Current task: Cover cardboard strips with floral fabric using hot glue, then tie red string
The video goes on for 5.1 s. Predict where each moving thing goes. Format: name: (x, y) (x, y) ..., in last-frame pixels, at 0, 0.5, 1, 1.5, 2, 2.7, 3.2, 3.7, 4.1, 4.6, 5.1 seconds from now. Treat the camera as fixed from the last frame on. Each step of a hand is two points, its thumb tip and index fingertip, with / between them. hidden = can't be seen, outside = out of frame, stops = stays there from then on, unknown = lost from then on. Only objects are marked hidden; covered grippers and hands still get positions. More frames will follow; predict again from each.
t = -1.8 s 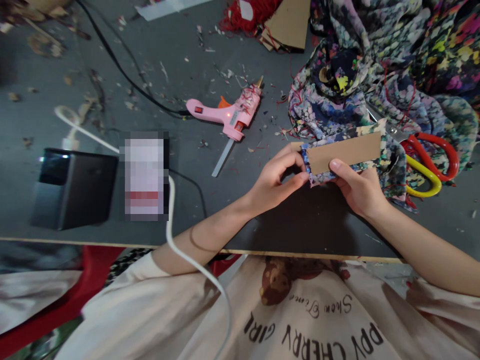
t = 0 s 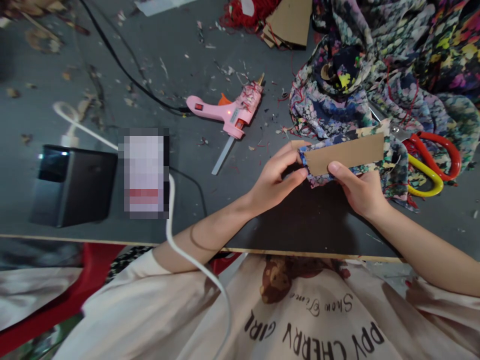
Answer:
left hand: (312, 170)/(306, 175) (313, 171)/(305, 176) (315, 176)/(310, 177) (310, 176)/(311, 179) (310, 173)/(307, 180) (307, 169)/(296, 178) (304, 169)/(294, 181) (305, 167)/(295, 183) (303, 168)/(293, 184) (304, 166)/(296, 178) (301, 162)/(290, 175)
right hand: (330, 163)/(324, 157) (327, 165)/(324, 158) (326, 168)/(327, 165) (327, 169)/(325, 166) (327, 169)/(322, 170) (327, 169)/(322, 163) (328, 168)/(323, 163) (326, 170)/(322, 169) (326, 171)/(320, 167) (327, 163)/(321, 156) (329, 164)/(322, 160)

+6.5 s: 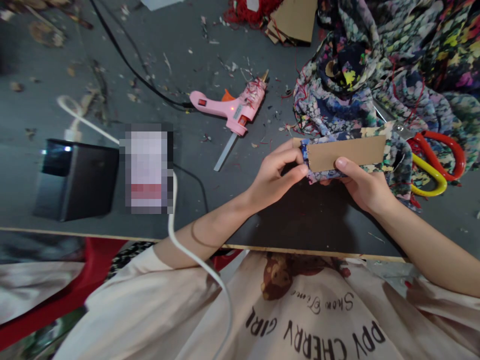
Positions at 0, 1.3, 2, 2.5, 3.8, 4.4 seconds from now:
left hand: (312, 166)/(297, 177) (317, 171)/(301, 175) (308, 161)/(302, 166) (307, 162)/(300, 169) (311, 169)/(306, 174) (308, 171)/(304, 175)
right hand: (335, 158)/(325, 163) (338, 156)/(330, 157) (336, 162)/(334, 149) (334, 165)/(331, 161) (336, 153)/(337, 144) (338, 156)/(337, 155)

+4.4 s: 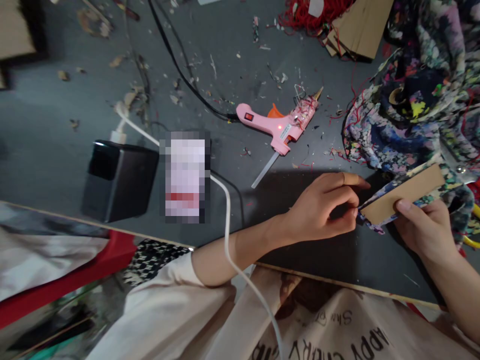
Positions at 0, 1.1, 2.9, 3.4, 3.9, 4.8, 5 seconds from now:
pink hot glue gun: (283, 124) (283, 124) (283, 124) (283, 124) (283, 124) (291, 139) (296, 148)

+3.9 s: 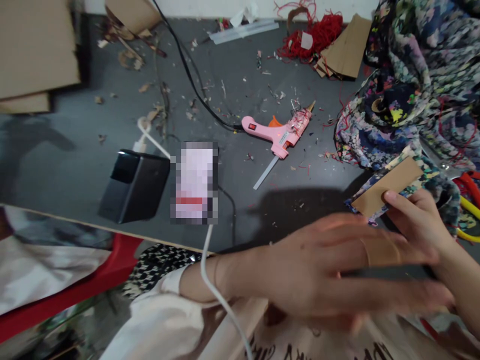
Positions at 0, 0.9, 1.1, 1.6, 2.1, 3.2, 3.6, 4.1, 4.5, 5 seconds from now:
cardboard strip with floral fabric backing: (387, 188) (390, 187) (390, 188) (384, 171) (376, 154) (371, 158) (370, 160) (368, 162) (366, 163) (364, 164)
pink hot glue gun: (281, 132) (289, 145) (294, 153) (313, 184) (298, 193) (298, 194) (297, 194) stops
left hand: (363, 276)/(392, 260) (272, 154)/(286, 137) (276, 154)/(290, 144) (314, 168)/(310, 178) (305, 172)/(296, 182) (309, 176)/(292, 184) (310, 176)/(292, 183) (307, 174)/(290, 184) (306, 174)/(289, 184) (304, 171)/(288, 183)
right hand: (381, 191)/(375, 191) (380, 192)/(377, 185) (383, 188)/(377, 184) (370, 187)/(392, 195) (375, 167)/(369, 155) (369, 173)/(364, 162) (369, 175)/(361, 168) (369, 175)/(359, 168) (361, 179)/(358, 171) (359, 182)/(361, 179)

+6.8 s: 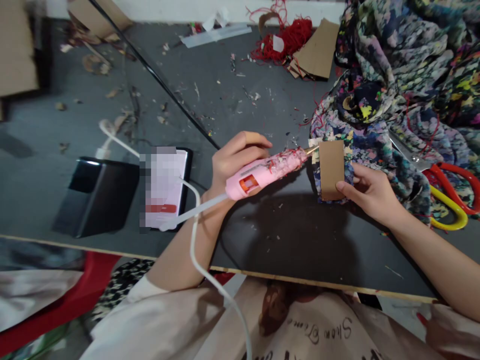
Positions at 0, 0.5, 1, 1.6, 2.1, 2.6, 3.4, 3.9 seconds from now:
pink hot glue gun: (265, 173) (264, 174) (264, 172) (264, 174) (268, 178) (271, 183) (271, 180) (271, 184)
left hand: (276, 165)/(270, 163) (269, 156)/(266, 168) (270, 157)/(264, 167) (269, 156)/(262, 169) (274, 163)/(261, 176) (270, 161)/(260, 180) (276, 166)/(273, 172) (272, 162)/(265, 177)

